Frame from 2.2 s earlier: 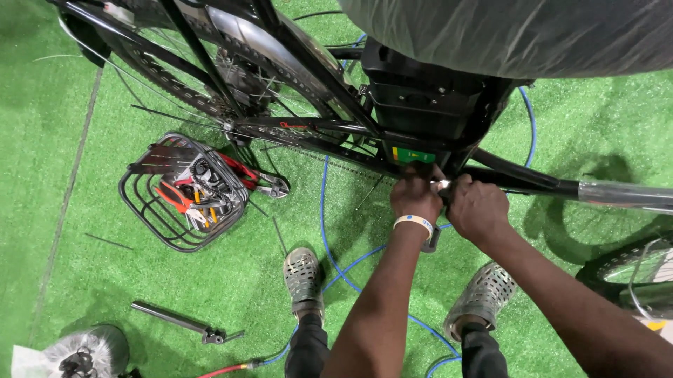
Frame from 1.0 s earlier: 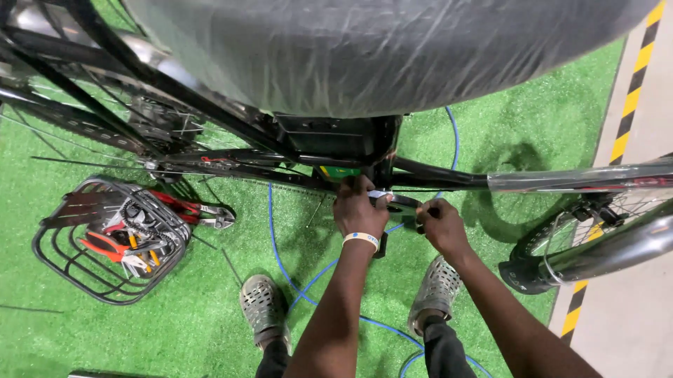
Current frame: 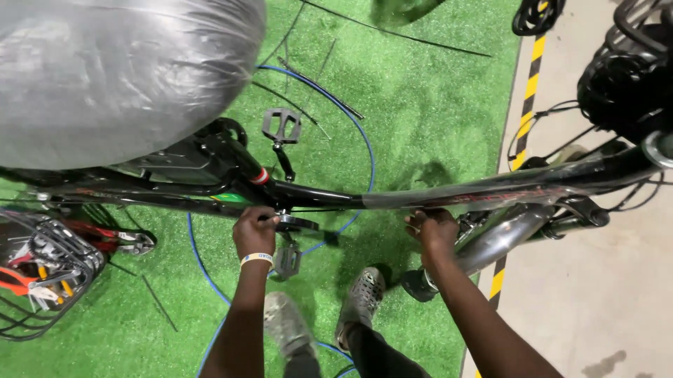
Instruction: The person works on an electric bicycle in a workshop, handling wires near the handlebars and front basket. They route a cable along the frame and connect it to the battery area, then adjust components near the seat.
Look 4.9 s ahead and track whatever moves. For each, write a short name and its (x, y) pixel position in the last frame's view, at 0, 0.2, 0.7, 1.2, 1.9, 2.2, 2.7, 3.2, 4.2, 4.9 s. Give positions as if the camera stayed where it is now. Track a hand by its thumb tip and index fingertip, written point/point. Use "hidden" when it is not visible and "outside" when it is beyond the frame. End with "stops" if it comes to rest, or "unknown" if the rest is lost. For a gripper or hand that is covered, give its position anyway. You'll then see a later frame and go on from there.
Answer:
thin black cable with steel inner wire: (347, 210) (366, 207) (503, 214) (526, 210) outside outside outside outside outside outside
left hand: (278, 219)/(275, 217) (298, 222)/(299, 219) (474, 220)/(479, 194) (491, 215)/(489, 192) outside outside outside outside outside outside
right hand: (419, 215)/(425, 209) (444, 210)/(463, 206) (528, 206)/(532, 210) (561, 212)/(559, 212) outside (639, 292)/(629, 278) outside outside outside outside

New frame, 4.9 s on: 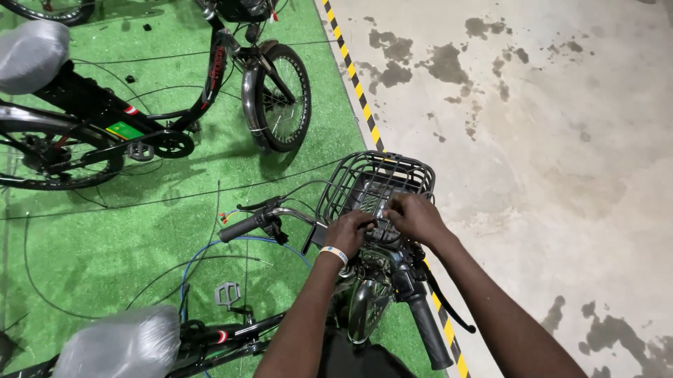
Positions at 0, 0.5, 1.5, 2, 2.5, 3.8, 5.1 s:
thin black cable with steel inner wire: (379, 218) (384, 222) (383, 229) (392, 227) (387, 226) (407, 240) (386, 233)
left hand: (365, 230)/(375, 222) (365, 228)/(378, 227) (373, 234)/(378, 238) (372, 244)/(377, 241) (374, 239)/(381, 236) (396, 243)/(401, 244) (370, 239)/(376, 235)
right hand: (388, 219)/(392, 218) (391, 229)/(391, 222) (383, 234)/(391, 233) (392, 224)/(391, 237) (388, 219)/(391, 239) (413, 242)/(409, 231) (391, 237)/(399, 241)

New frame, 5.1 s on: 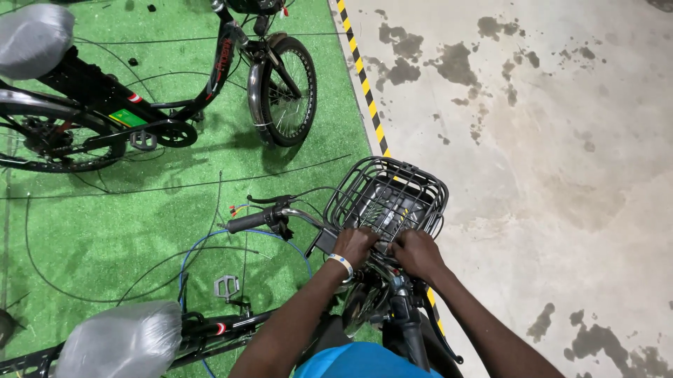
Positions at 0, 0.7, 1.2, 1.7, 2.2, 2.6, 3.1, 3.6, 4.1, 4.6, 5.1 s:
black electric bicycle with front basket: (240, 327) (240, 327) (240, 327) (233, 334) (239, 344) (243, 353) (238, 354) (234, 344) (229, 348) (236, 343) (242, 319)
thin black cable with steel inner wire: (384, 242) (390, 241) (392, 231) (389, 250) (380, 259) (374, 321) hidden hidden hidden hidden hidden
left hand: (368, 245)/(373, 241) (371, 238)/(378, 234) (367, 218)/(374, 216) (363, 251)/(374, 242) (361, 296)/(360, 290) (368, 344)/(366, 322) (351, 360)/(348, 341) outside/(180, 347) outside/(161, 350) outside/(162, 347) outside/(82, 361)
right hand: (389, 248)/(397, 252) (399, 251)/(403, 252) (411, 247)/(407, 241) (408, 264)/(407, 254) (408, 288)/(411, 271) (388, 359)/(425, 309) (413, 322)/(420, 276) (364, 333)/(405, 304) (360, 319)/(404, 309) (384, 317)/(398, 302) (141, 372)/(160, 332)

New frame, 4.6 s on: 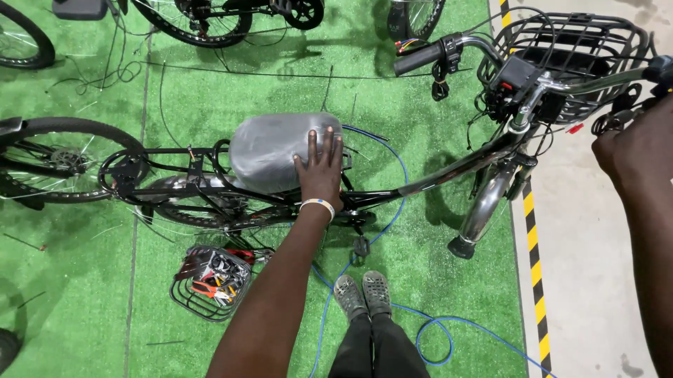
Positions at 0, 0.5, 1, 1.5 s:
black electric bicycle with front basket: (357, 200) (347, 194) (336, 194) (335, 200)
left hand: (334, 195)/(338, 136) (291, 169)/(259, 139) (260, 132)/(235, 147) (253, 139)/(232, 152)
right hand: (616, 131)/(658, 101) (334, 135)/(353, 104) (287, 124)/(302, 110) (292, 128)/(305, 113)

